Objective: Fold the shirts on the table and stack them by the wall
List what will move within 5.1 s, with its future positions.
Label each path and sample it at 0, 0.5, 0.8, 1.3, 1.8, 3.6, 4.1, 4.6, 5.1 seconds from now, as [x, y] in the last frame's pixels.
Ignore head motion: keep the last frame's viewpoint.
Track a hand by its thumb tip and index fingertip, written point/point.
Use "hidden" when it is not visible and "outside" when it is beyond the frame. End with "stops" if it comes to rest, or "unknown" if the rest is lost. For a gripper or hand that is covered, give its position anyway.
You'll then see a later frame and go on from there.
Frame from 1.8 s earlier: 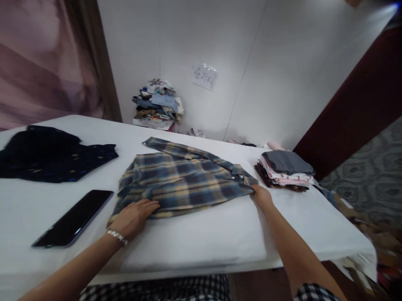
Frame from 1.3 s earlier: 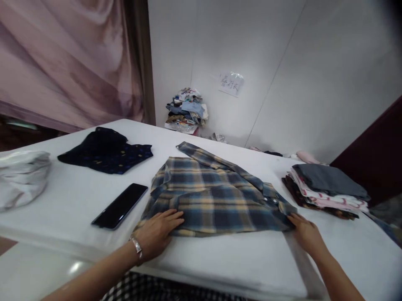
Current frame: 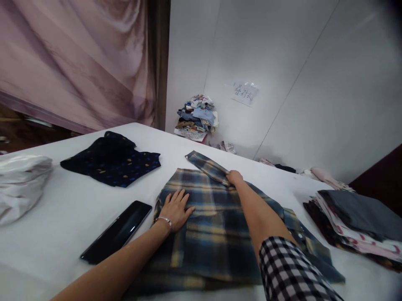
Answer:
blue and yellow plaid shirt: [220, 227] [216, 227] [213, 226] [217, 221] [212, 227] [213, 233] [221, 238] [222, 238] [219, 243]
left hand: [192, 207]/[189, 195] [192, 207]/[189, 195] [196, 187]/[193, 186] [193, 178]/[194, 177] [184, 186]/[189, 185] [175, 206]/[179, 203] [166, 223]/[176, 220] [162, 229]/[172, 223] [166, 229]/[173, 224]

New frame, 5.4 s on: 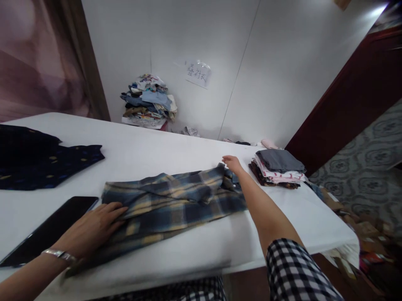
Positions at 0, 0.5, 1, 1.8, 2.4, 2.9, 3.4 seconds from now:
blue and yellow plaid shirt: [166, 206] [175, 204] [173, 204] [178, 206] [180, 205] [180, 203] [182, 202]
left hand: [122, 220]/[127, 212] [162, 186]/[173, 174] unknown
right hand: [224, 161]/[221, 156] [224, 168]/[221, 161] [223, 170]/[215, 165] [234, 177]/[234, 178] [237, 174]/[240, 179] [230, 169]/[230, 170] [210, 189]/[203, 190]

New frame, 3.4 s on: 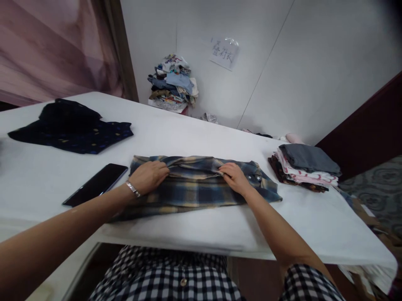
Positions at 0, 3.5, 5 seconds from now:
blue and yellow plaid shirt: [196, 182] [186, 183] [181, 180]
right hand: [224, 175]/[217, 175] [242, 172]/[237, 163] [242, 174]/[238, 171]

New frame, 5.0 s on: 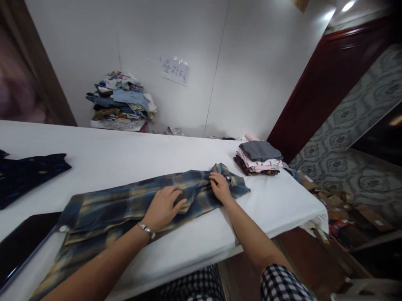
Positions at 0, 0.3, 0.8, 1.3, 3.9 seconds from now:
blue and yellow plaid shirt: [150, 206] [147, 206] [149, 206] [145, 206] [185, 200]
left hand: [184, 200]/[182, 196] [175, 199]/[172, 188] [175, 200]/[173, 189] [174, 198]/[172, 187] [94, 216]/[97, 208]
right hand: [214, 180]/[210, 177] [231, 168]/[234, 167] [241, 173]/[241, 175] [207, 175]/[209, 166] [176, 197]/[176, 187]

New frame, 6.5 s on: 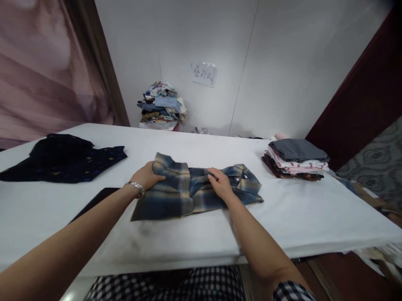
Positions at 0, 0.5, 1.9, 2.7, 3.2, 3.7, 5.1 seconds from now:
blue and yellow plaid shirt: [195, 190] [218, 186] [216, 185] [218, 185] [212, 180] [213, 142] [192, 190]
left hand: [167, 176]/[159, 164] [190, 171]/[184, 166] [210, 164]/[210, 162] [222, 171]/[218, 173] [216, 163]/[212, 167] [198, 134]/[198, 131] [174, 183]/[177, 180]
right hand: [208, 177]/[204, 172] [221, 170]/[216, 170] [236, 203]/[237, 205] [234, 196]/[233, 202] [226, 200]/[229, 192] [240, 159]/[240, 154] [220, 188]/[223, 177]

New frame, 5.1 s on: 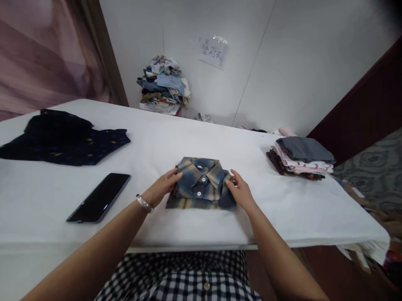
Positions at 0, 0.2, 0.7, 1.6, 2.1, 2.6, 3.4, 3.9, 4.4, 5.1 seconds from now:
blue and yellow plaid shirt: [202, 184] [201, 184] [198, 186] [193, 190] [201, 189] [203, 184] [202, 186] [202, 186] [209, 176] [287, 148]
left hand: [184, 175]/[184, 171] [180, 193]/[178, 170] [173, 193]/[169, 177] [164, 202]/[163, 205] [185, 182]/[185, 169] [188, 189]/[189, 176] [203, 186]/[203, 168] [200, 201]/[201, 179] [196, 185]/[202, 179] unknown
right hand: [226, 181]/[229, 171] [225, 178]/[227, 167] [221, 179]/[219, 169] [206, 177]/[204, 171] [224, 174]/[226, 166] [220, 170]/[217, 167] [224, 193]/[223, 176] [205, 205]/[206, 185] [218, 211]/[212, 201] [300, 156]/[300, 150]

